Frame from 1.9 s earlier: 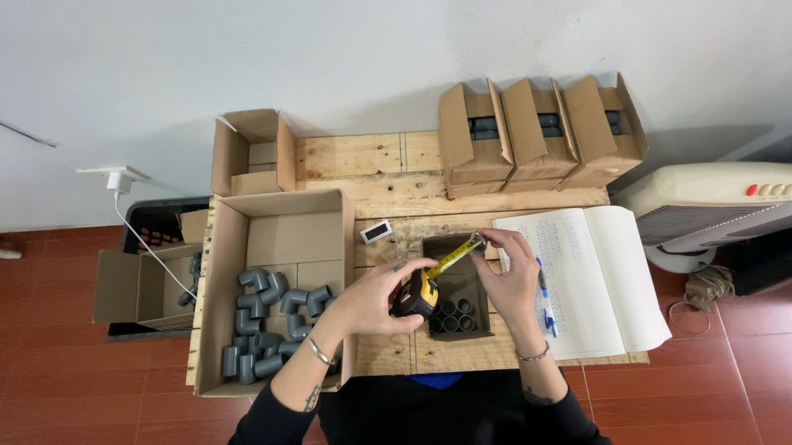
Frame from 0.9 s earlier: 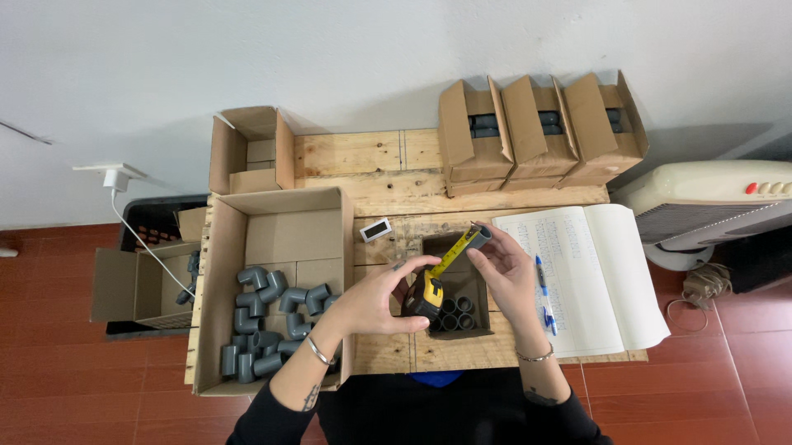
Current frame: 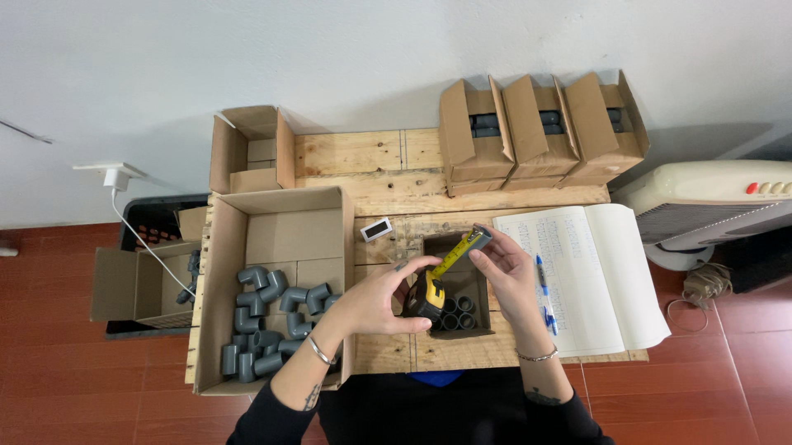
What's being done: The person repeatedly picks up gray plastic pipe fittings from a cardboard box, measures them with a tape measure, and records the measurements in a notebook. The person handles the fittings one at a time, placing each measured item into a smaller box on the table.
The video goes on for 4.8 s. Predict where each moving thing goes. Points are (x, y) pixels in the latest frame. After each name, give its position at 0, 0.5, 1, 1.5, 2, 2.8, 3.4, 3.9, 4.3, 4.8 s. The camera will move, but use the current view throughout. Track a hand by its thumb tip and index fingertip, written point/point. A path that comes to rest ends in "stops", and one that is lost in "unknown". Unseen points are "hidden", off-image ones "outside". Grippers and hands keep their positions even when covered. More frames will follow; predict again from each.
right hand: (470, 253)/(478, 226) (471, 253)/(478, 226) (471, 254)/(477, 226) (490, 250)/(481, 229) (494, 247)/(478, 225) (494, 247)/(478, 226) (482, 248)/(490, 222) (475, 251)/(489, 230) stops

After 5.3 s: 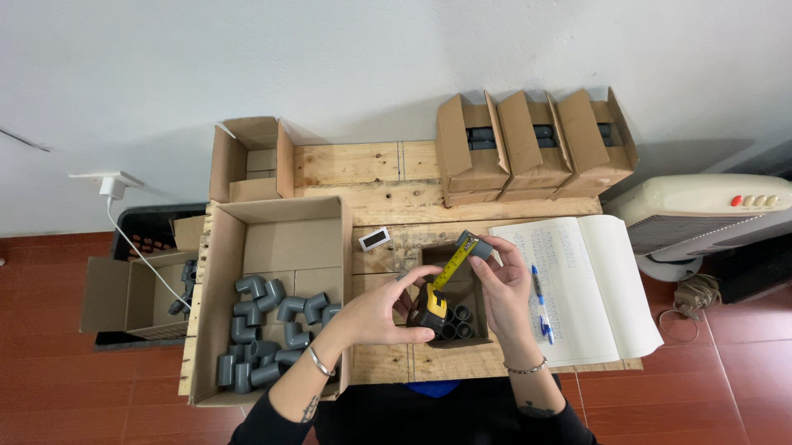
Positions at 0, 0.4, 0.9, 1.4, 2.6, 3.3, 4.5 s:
yellow and black tape measure: (428, 308) (427, 307) (392, 295) hidden hidden hidden hidden
gray plastic elbow fitting: (475, 245) (478, 247) (465, 265) (450, 275) (447, 299) stops
blue ballpoint pen: (541, 303) (541, 303) (541, 303) (541, 303) (541, 300) (583, 340) (576, 338)
left hand: (432, 343)/(439, 272) (429, 341)/(436, 268) (399, 312)/(394, 279) (407, 289)/(414, 257) (420, 287)/(430, 272) stops
right hand: (472, 259)/(485, 239) (474, 257)/(485, 238) (478, 266)/(469, 246) (458, 288)/(447, 263) (536, 282)/(538, 261) (557, 330)/(553, 324) (552, 321)/(551, 316)

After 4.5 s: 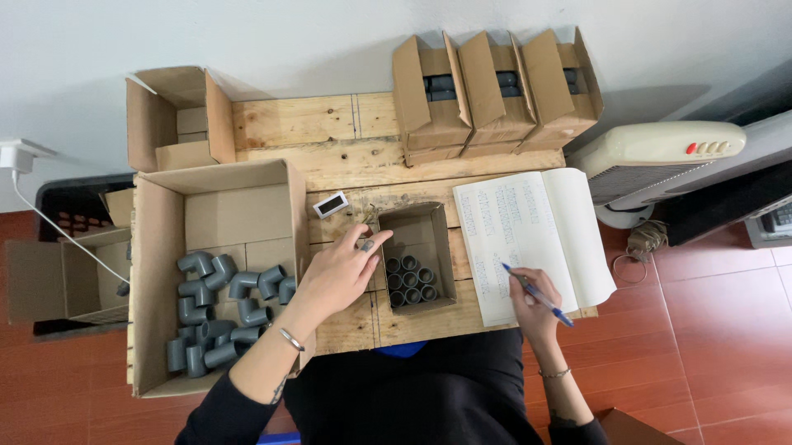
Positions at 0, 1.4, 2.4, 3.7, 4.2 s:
yellow and black tape measure: hidden (338, 277) (338, 277) (356, 279) (355, 261)
gray plastic elbow fitting: (213, 330) (213, 330) hidden (411, 219) (422, 216)
blue ballpoint pen: (536, 293) (498, 261) stops
left hand: (375, 260)/(388, 235) (204, 287)/(203, 283) (250, 344)/(234, 334) (357, 288)/(355, 243) (356, 286)/(354, 236)
right hand: (513, 278)/(513, 273) (478, 240)/(455, 236) (461, 242)/(440, 245) (402, 242)/(405, 212) (414, 240)/(423, 210)

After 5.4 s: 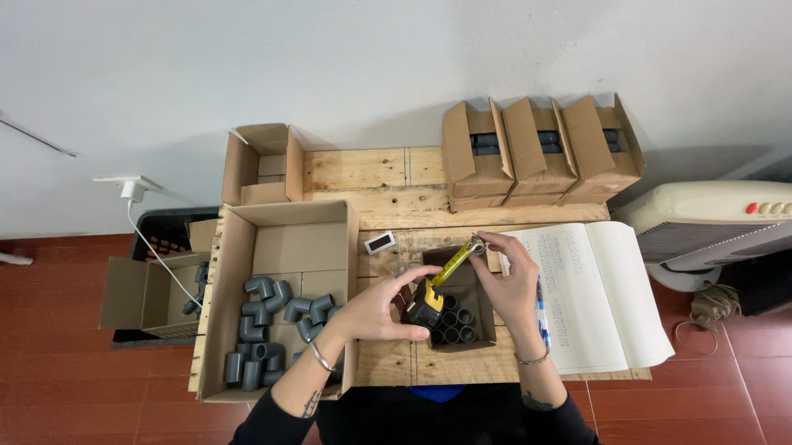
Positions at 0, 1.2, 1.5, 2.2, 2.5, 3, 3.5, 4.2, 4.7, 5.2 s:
right hand: (471, 255)/(480, 236) (471, 257)/(480, 238) (470, 258)/(479, 233) (469, 257)/(475, 232) (468, 258)/(475, 233) (470, 257)/(476, 233) (469, 257)/(476, 232) (478, 254)/(482, 229) (490, 252)/(474, 235) (490, 255)/(475, 240)

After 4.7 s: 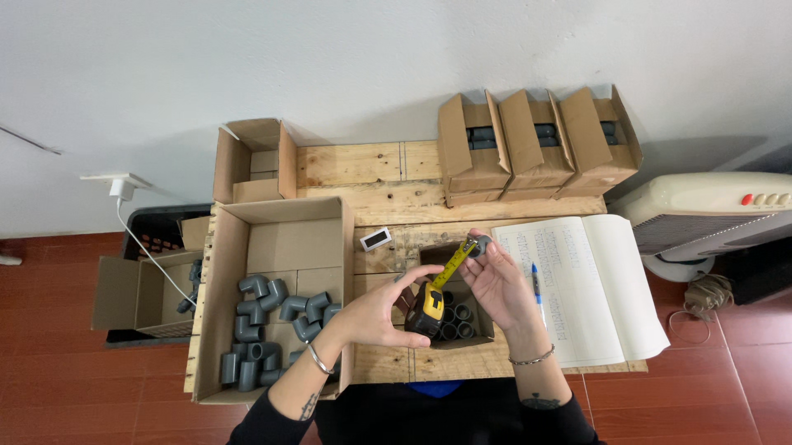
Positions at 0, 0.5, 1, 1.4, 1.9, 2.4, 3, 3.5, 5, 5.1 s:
yellow and black tape measure: (426, 310) (425, 311) (425, 310) (425, 310) (426, 308) (427, 308) (426, 308) (425, 308) (401, 287) (403, 294)
gray plastic elbow fitting: (479, 245) (478, 245) (478, 245) (479, 245) (482, 241) (471, 242) (472, 243) (471, 243) (462, 251) (465, 256)
left hand: (428, 349)/(441, 267) (428, 349)/(441, 266) (428, 349)/(439, 266) (428, 349)/(439, 267) (429, 347)/(439, 264) (433, 345)/(440, 264) (432, 343)/(439, 264) (433, 343)/(440, 263) (418, 311)/(411, 257) (414, 318)/(407, 275)
right hand: (489, 247)/(472, 230) (488, 250)/(473, 235) (489, 251)/(472, 236) (489, 251)/(472, 236) (485, 249)/(482, 225) (469, 254)/(483, 234) (466, 255)/(482, 238) (467, 255)/(483, 238) (474, 258)/(471, 238) (475, 259)/(469, 238)

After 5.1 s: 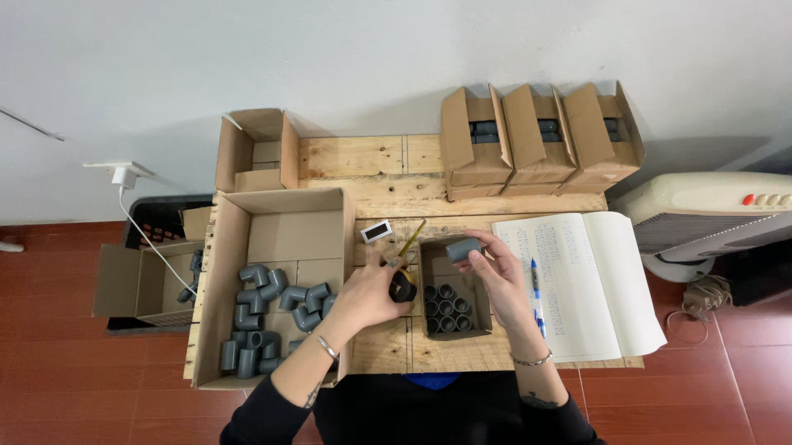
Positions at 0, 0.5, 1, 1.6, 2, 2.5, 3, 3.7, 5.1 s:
yellow and black tape measure: (401, 286) (398, 298) hidden hidden hidden hidden hidden hidden (380, 305)
gray plastic elbow fitting: (464, 250) (457, 265) (460, 278) (459, 291) stops
blue ballpoint pen: (537, 297) (537, 297) (537, 297) (536, 294) (536, 292) (576, 338) (568, 338) (580, 338) (520, 295)
left hand: (412, 310)/(405, 267) (405, 308)/(395, 270) (410, 297)/(416, 282) (409, 300)/(414, 285) (406, 288)/(424, 279) (405, 291)/(426, 276) (405, 291)/(425, 276) (405, 292)/(424, 277) (342, 284)/(352, 273)
right hand: (473, 252)/(468, 232) (465, 274)/(456, 253) (467, 286)/(464, 276) (494, 260)/(476, 247) (531, 285)/(530, 259) (555, 320)/(556, 310) (537, 331)/(539, 330) (552, 330)/(548, 330) (509, 274)/(487, 266)

